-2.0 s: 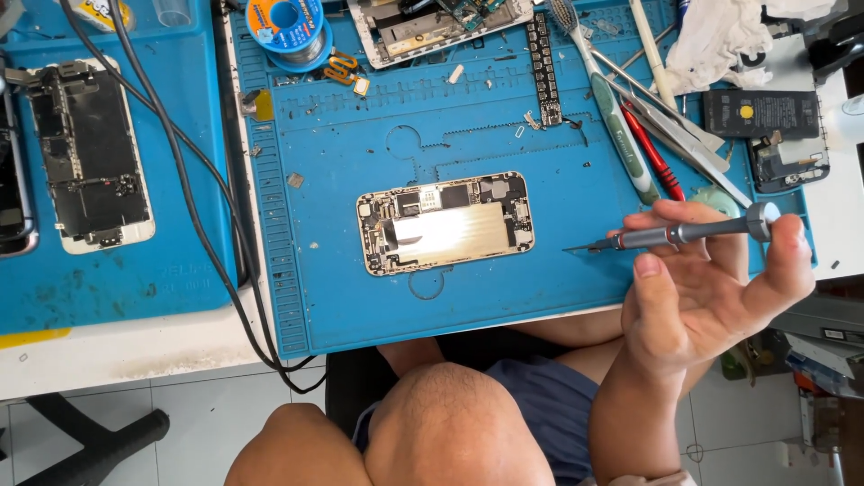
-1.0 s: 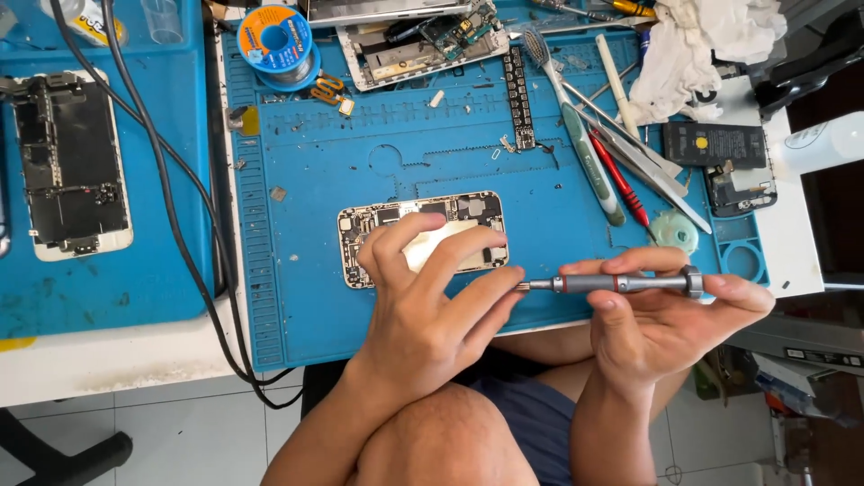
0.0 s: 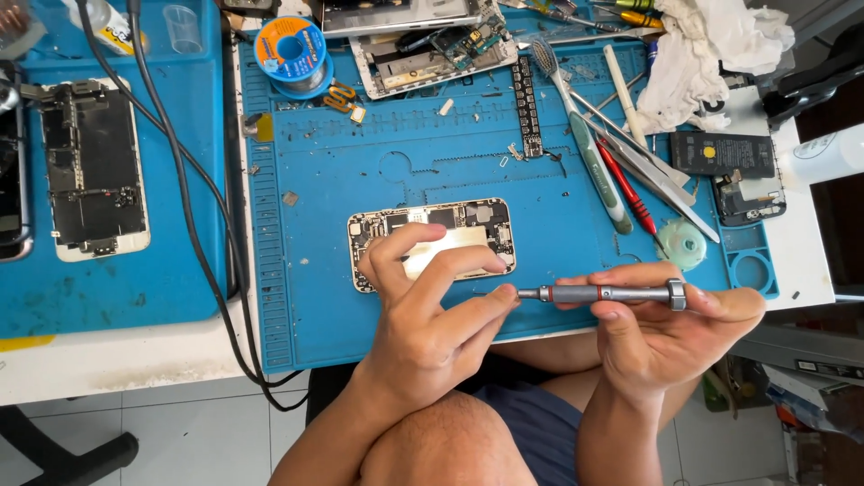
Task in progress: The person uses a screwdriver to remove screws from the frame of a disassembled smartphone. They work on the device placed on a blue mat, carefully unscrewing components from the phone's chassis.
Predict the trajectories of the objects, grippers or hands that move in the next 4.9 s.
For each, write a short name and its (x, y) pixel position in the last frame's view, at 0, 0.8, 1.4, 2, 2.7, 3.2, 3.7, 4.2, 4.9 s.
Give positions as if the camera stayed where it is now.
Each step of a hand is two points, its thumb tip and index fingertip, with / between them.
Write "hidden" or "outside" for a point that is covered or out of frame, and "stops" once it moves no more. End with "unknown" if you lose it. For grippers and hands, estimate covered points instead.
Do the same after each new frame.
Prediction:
gray precision screwdriver: (594, 293) (599, 295) (576, 310) (552, 307) (550, 308) (549, 309) (547, 308) (546, 311) (542, 316)
left hand: (511, 282)/(504, 307) (526, 291)/(514, 295) (518, 284)/(493, 301) (501, 281)/(485, 283) (491, 279)/(500, 276) (488, 279)/(498, 283) (491, 294)/(478, 278) (498, 299)/(475, 272) (506, 308)/(469, 278)
right hand: (603, 303)/(691, 298) (614, 302)/(698, 301) (591, 326)/(649, 320) (556, 329)/(588, 321) (550, 325)/(574, 326) (555, 324)/(574, 326) (552, 324)/(578, 328) (547, 329)/(577, 329) (541, 337)/(572, 329)

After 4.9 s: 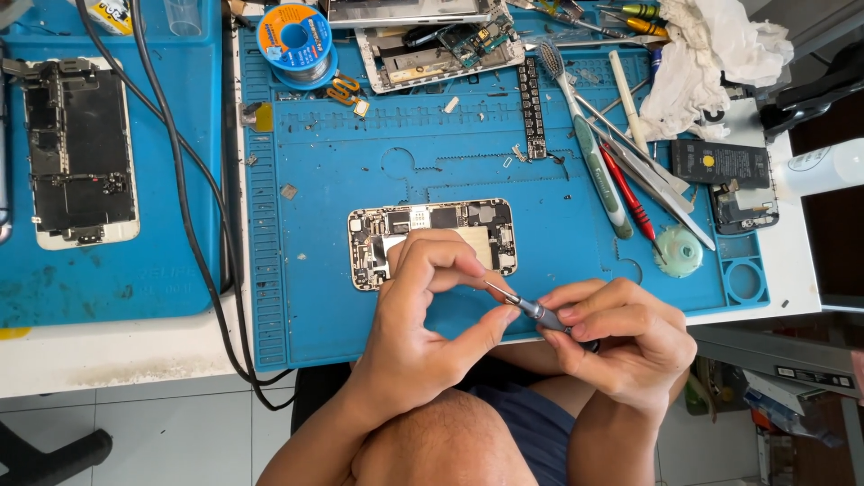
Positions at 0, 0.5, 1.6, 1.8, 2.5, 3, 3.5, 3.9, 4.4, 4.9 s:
left hand: (512, 308)/(477, 276) (500, 307)/(491, 277) (506, 304)/(481, 262) (506, 304)/(480, 259) (502, 304)/(480, 261) (508, 309)/(484, 261) (494, 299)/(477, 259) (495, 299)/(478, 253) (500, 305)/(480, 254) (504, 308)/(480, 250)

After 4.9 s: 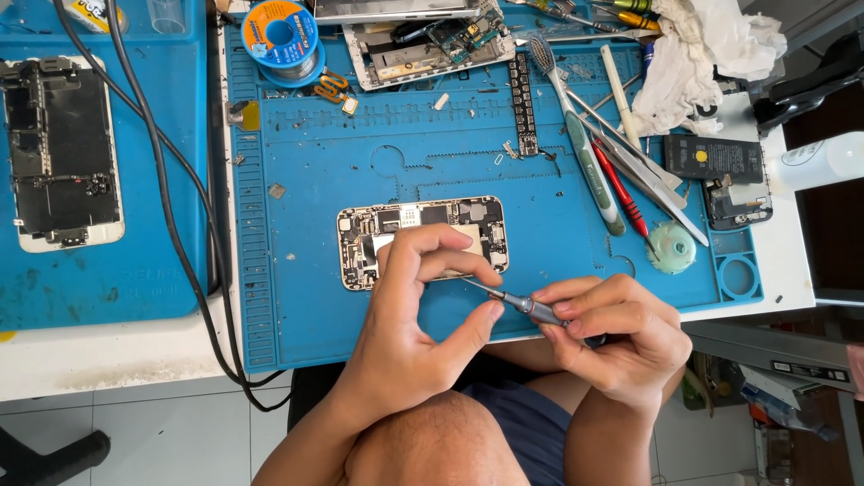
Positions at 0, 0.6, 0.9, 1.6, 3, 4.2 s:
left hand: (491, 307)/(466, 250) (482, 295)/(452, 249) (484, 296)/(450, 250) (486, 302)/(456, 254) (505, 317)/(487, 277) (496, 335)/(500, 316)

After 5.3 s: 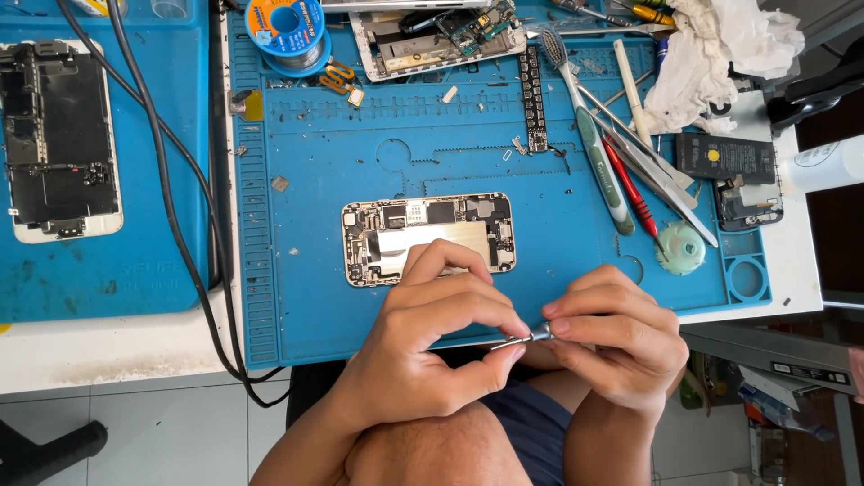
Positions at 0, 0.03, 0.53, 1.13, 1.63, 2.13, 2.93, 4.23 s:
gray precision screwdriver: (543, 332) (543, 332) (542, 327) (534, 320) (532, 317) (535, 320) (537, 309) (542, 307)
left hand: (521, 340)/(520, 336) (525, 341)/(520, 336) (520, 328)/(518, 328) (511, 321)/(508, 320) (505, 313)/(498, 323) (505, 323)/(503, 327) (502, 314)/(515, 277) (500, 313)/(510, 271)
right hand: (545, 334)/(558, 329) (546, 334)/(558, 330) (546, 326)/(556, 325) (540, 317)/(548, 323) (537, 316)/(539, 321) (540, 326)/(545, 328) (539, 302)/(548, 315) (547, 312)/(540, 291)

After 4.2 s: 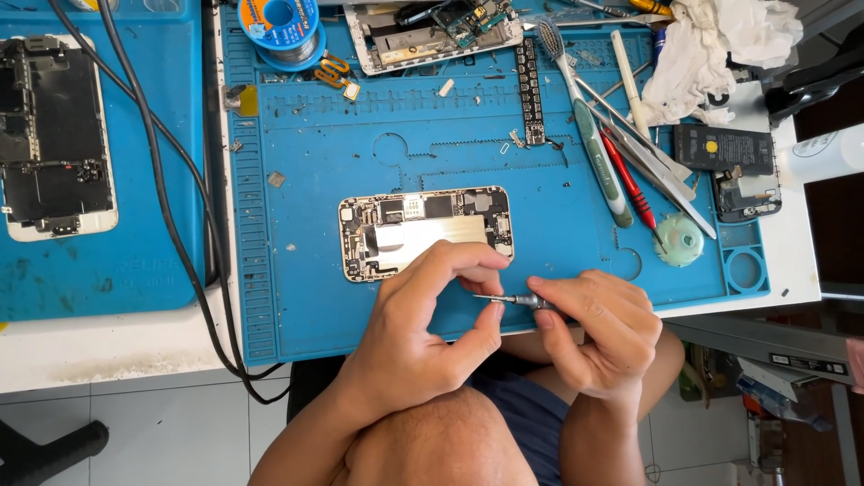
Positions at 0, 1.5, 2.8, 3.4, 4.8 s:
gray precision screwdriver: (536, 301) (538, 296) (531, 291) (523, 289) (524, 292)
right hand: (541, 306)/(535, 285) (551, 298)/(545, 285) (552, 294)/(537, 276) (528, 291)/(536, 292) (536, 298)/(540, 295)

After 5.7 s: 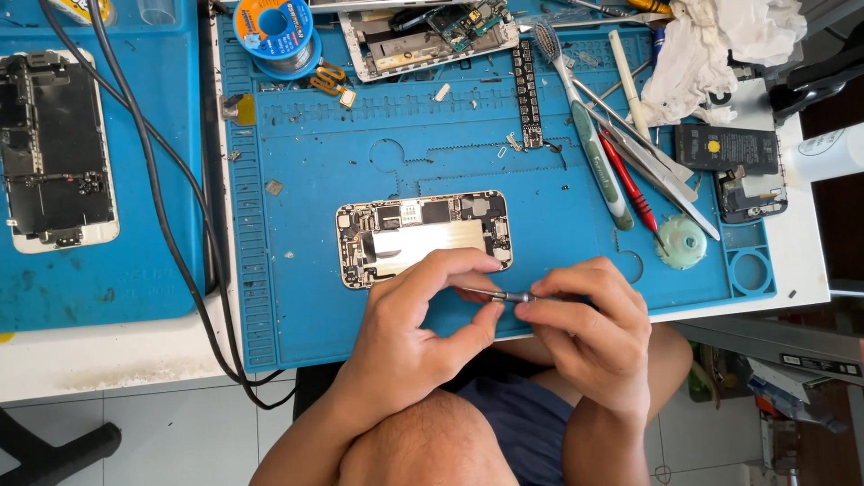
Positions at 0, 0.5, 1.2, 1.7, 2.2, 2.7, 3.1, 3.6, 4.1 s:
gray precision screwdriver: (522, 297) (513, 300) (535, 298) (522, 299) (516, 294) (508, 294) (544, 264) (552, 176) (590, 33)
left hand: (497, 310)/(496, 267) (499, 308)/(478, 271) (481, 296)/(454, 269) (490, 298)/(485, 274) (502, 307)/(497, 252) (489, 301)/(484, 251) (478, 293)/(463, 247) (482, 287)/(459, 238) (480, 329)/(448, 320)
right hand: (533, 298)/(522, 309) (530, 309)/(525, 309) (551, 302)/(537, 289) (539, 305)/(532, 296) (529, 304)/(525, 301) (539, 326)/(516, 300) (557, 290)/(528, 244) (528, 217)/(507, 190) (565, 58)/outside

